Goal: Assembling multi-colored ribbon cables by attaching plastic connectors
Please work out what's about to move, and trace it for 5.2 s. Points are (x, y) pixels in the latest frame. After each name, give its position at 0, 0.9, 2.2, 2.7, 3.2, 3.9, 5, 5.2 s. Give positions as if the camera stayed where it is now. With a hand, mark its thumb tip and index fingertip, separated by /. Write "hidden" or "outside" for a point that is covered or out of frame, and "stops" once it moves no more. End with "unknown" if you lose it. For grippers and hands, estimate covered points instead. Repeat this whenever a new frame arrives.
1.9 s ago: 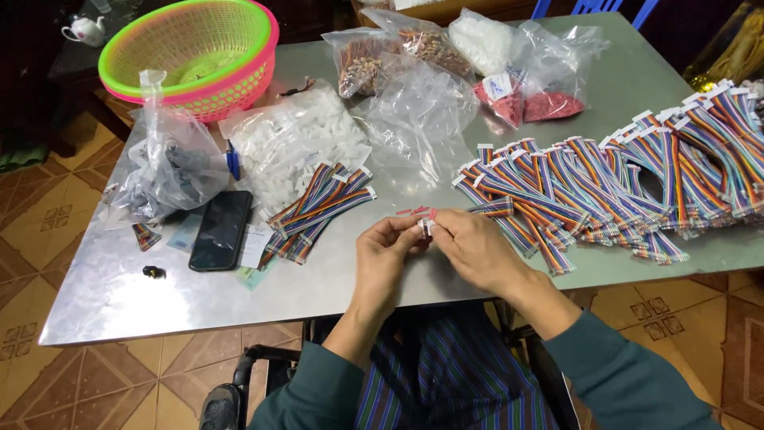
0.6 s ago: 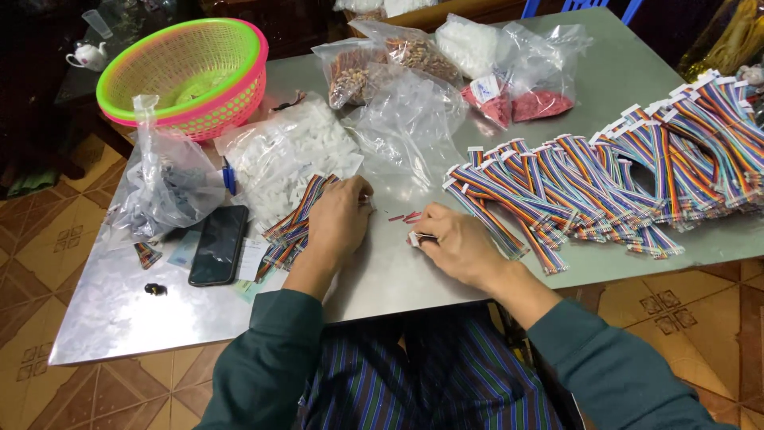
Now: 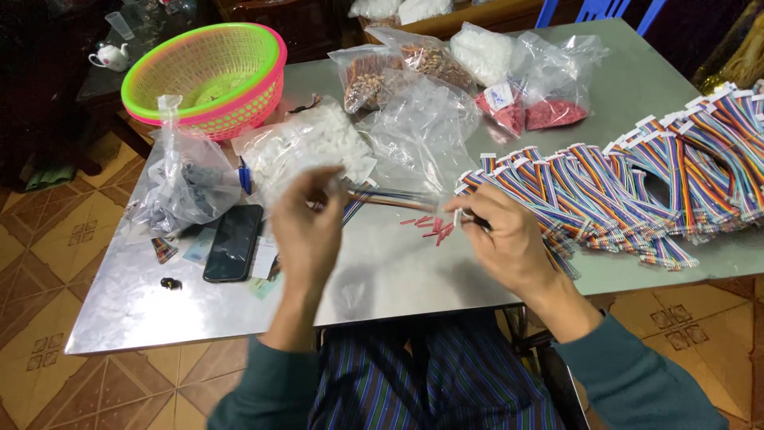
small black tool with white connector tip: (467, 216) (436, 248) (430, 237) (437, 232) (443, 228) (462, 209) (434, 255) (428, 244)
rainbow ribbon cable: (392, 197) (468, 212) (474, 222) (465, 219) hidden hidden hidden hidden
rainbow ribbon cable: hidden hidden hidden hidden hidden (361, 174) (462, 221) (463, 217)
left hand: (341, 189)/(340, 172) (412, 234)/(413, 222) (423, 235)/(423, 226) (413, 227)/(410, 219) (352, 202)/(343, 187) (348, 195)/(349, 187) (417, 235)/(419, 225) (415, 234)/(415, 226)
right hand: (466, 221)/(444, 212) (430, 249)/(412, 228) (434, 239)/(443, 249) (454, 237)/(450, 225) (439, 240)/(436, 230) (463, 215)/(447, 202) (429, 248)/(410, 232) (414, 257)/(407, 225)

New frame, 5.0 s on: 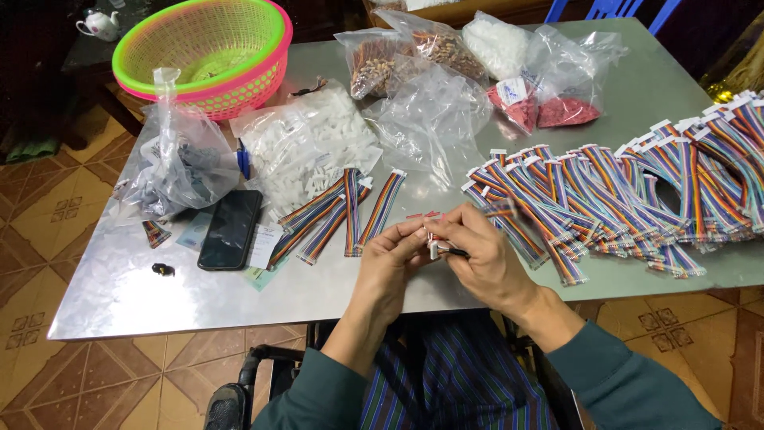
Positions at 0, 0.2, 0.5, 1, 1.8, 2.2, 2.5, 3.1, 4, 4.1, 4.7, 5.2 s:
small black tool with white connector tip: (445, 250) (441, 239) (445, 229) (470, 213) (511, 185) (471, 215) (462, 220) (484, 210) (444, 240) (438, 245) hidden hidden
rainbow ribbon cable: (475, 216) (477, 212) (483, 210) (481, 212) (511, 217) hidden hidden hidden hidden hidden hidden hidden
rainbow ribbon cable: (381, 209) (381, 209) (381, 209) (381, 209) (390, 186) (395, 185) (399, 184) (409, 181) (473, 215) (469, 217) (477, 215) (476, 213)
left hand: (427, 228)/(429, 218) (424, 227)/(424, 218) (433, 230)/(432, 218) (437, 235)/(437, 223) (408, 189)/(396, 171) (399, 179)/(395, 169) (398, 176)/(399, 162) (343, 172)/(345, 159) (422, 225)/(424, 215) (420, 227)/(424, 218) (428, 231)/(428, 221) (421, 226)/(422, 217)
right hand: (440, 243)/(423, 225) (425, 251)/(419, 218) (448, 233)/(454, 243) (446, 233)/(452, 248) (496, 200)/(507, 175) (472, 222)/(466, 213) (467, 227)/(466, 216) (485, 215)/(461, 194) (431, 240)/(417, 220) (433, 239)/(411, 218) (433, 232)/(448, 243) (430, 230)/(442, 242)

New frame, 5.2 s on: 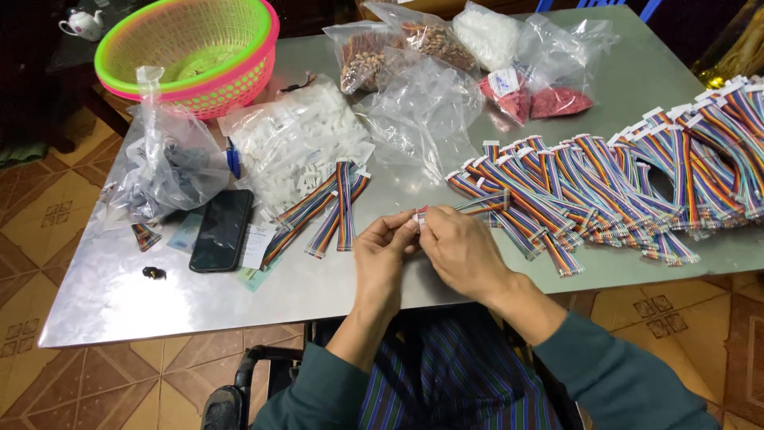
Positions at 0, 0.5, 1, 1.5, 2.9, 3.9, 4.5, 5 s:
small black tool with white connector tip: hidden hidden (468, 212) (469, 209) (422, 235) hidden hidden (445, 239)
rainbow ribbon cable: (344, 207) (344, 207) (353, 205) (362, 203) (451, 208) (470, 204) hidden hidden
rainbow ribbon cable: (333, 219) (333, 219) (333, 219) (333, 219) (333, 219) (333, 219) (333, 219) (372, 178)
left hand: (413, 222)/(413, 213) (397, 188)/(385, 175) (349, 172)/(337, 154) (337, 139)/(348, 128) (406, 218)/(409, 210) (416, 217)/(417, 210) (399, 207)/(382, 189) (366, 190)/(360, 174)
right hand: (421, 226)/(435, 238) (462, 210)/(467, 202) (464, 223)/(461, 214) (478, 214)/(464, 206) (411, 233)/(399, 212) (431, 222)/(440, 234) (462, 205)/(465, 205) (437, 253)/(438, 242)

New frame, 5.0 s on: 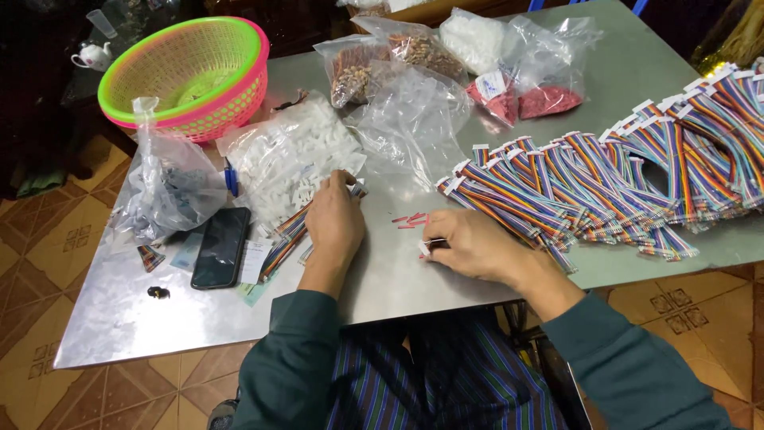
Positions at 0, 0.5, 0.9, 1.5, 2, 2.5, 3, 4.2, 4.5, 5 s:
small black tool with white connector tip: (433, 245) (432, 228) (457, 197) (416, 241) (399, 244) hidden hidden (421, 222) (413, 226) (452, 186)
rainbow ribbon cable: (353, 191) (359, 142) (387, 185) (430, 217) (413, 220) (424, 220) (433, 217) hidden hidden hidden
rainbow ribbon cable: (311, 206) (311, 206) (311, 206) (311, 206) (311, 206) (311, 206) (311, 206) (345, 173) (358, 159) (401, 202)
left hand: (356, 201)/(350, 185) (357, 172)/(361, 154) (382, 231)/(381, 213) (389, 228)/(390, 215) (390, 229)/(391, 221) (398, 231)/(399, 221) (403, 231)/(404, 221) (347, 178)/(357, 162) (319, 150)/(323, 134) (371, 227)/(367, 212)
right hand: (427, 259)/(427, 248) (433, 234)/(434, 228) (453, 206)/(437, 189) (411, 236)/(397, 219) (387, 254)/(375, 223) (406, 234)/(422, 244) (407, 236)/(420, 243) (417, 233)/(414, 226) (414, 228)/(415, 221) (443, 192)/(429, 177)

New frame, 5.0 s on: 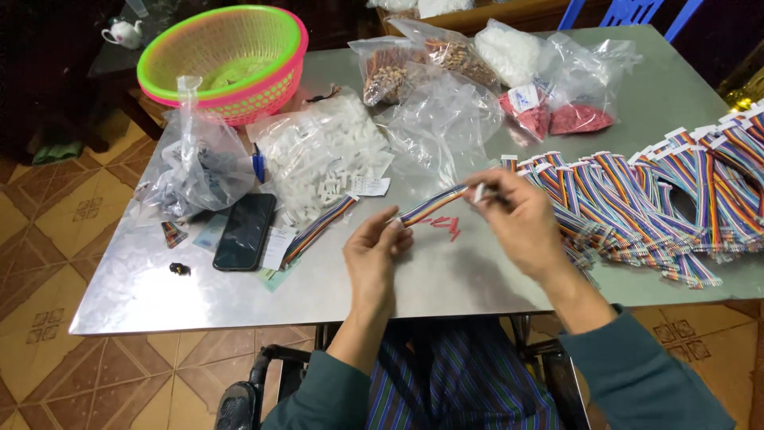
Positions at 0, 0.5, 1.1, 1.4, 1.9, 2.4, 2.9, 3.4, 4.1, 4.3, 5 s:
small black tool with white connector tip: (487, 192) (464, 218) (442, 238) (446, 235) (433, 239) (450, 218) (434, 238) (442, 226) hidden hidden (527, 181)
rainbow ribbon cable: (434, 203) (461, 204) (470, 217) (466, 222) (467, 223) (474, 215) (470, 222) (474, 221) (477, 222) (473, 221) (547, 221)
left hand: (398, 225)/(395, 210) (414, 225)/(413, 210) (418, 228)/(418, 215) (417, 227)/(418, 215) (416, 226)/(419, 216) (416, 223)/(417, 212) (419, 225)/(421, 216) (423, 229)/(423, 217) (423, 230)/(421, 218) (422, 230)/(421, 219) (354, 209)/(343, 193)
right hand: (477, 197)/(465, 181) (434, 220)/(431, 208) (430, 240)/(419, 221) (422, 234)/(418, 217) (429, 240)/(411, 216) (433, 234)/(434, 210) (429, 240)/(412, 218) (438, 228)/(447, 241) (434, 232)/(445, 243) (429, 232)/(441, 244) (516, 190)/(524, 184)

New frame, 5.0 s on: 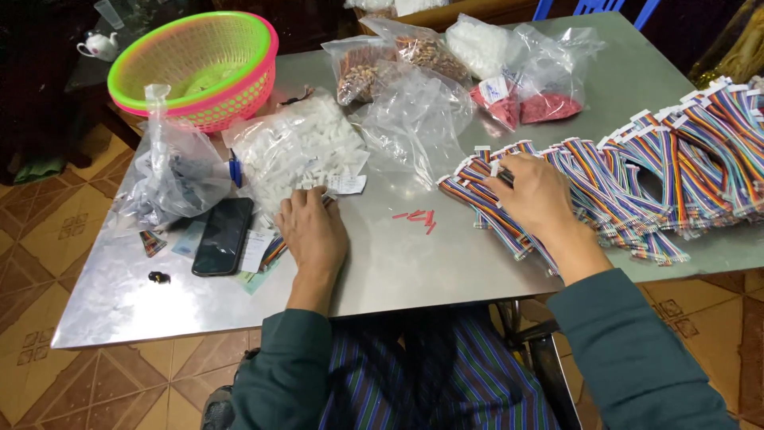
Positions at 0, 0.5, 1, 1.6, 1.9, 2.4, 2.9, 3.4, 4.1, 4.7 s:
small black tool with white connector tip: (501, 172) (442, 228) (447, 213) (439, 223) (440, 215) (425, 237) (425, 236) (421, 222) hidden hidden
rainbow ribbon cable: (278, 247) (287, 258) (333, 242) (428, 208) (430, 207) (432, 211) (425, 213) (415, 216) (439, 216) (434, 205)
left hand: (335, 208)/(324, 193) (345, 206)/(340, 198) (317, 175)/(332, 148) (389, 223)/(390, 213) (397, 226)/(402, 215) (402, 224)/(405, 215) (404, 224)/(409, 217) (409, 224)/(412, 215) (413, 226)/(416, 217) (399, 222)/(400, 215)
right hand: (491, 181)/(499, 175) (445, 235)/(433, 226) (459, 216)/(437, 205) (429, 224)/(412, 211) (420, 221)/(409, 208) (417, 235)/(406, 219) (415, 238)/(402, 216) (422, 228)/(437, 242) (423, 230)/(435, 240) (417, 227)/(422, 236)

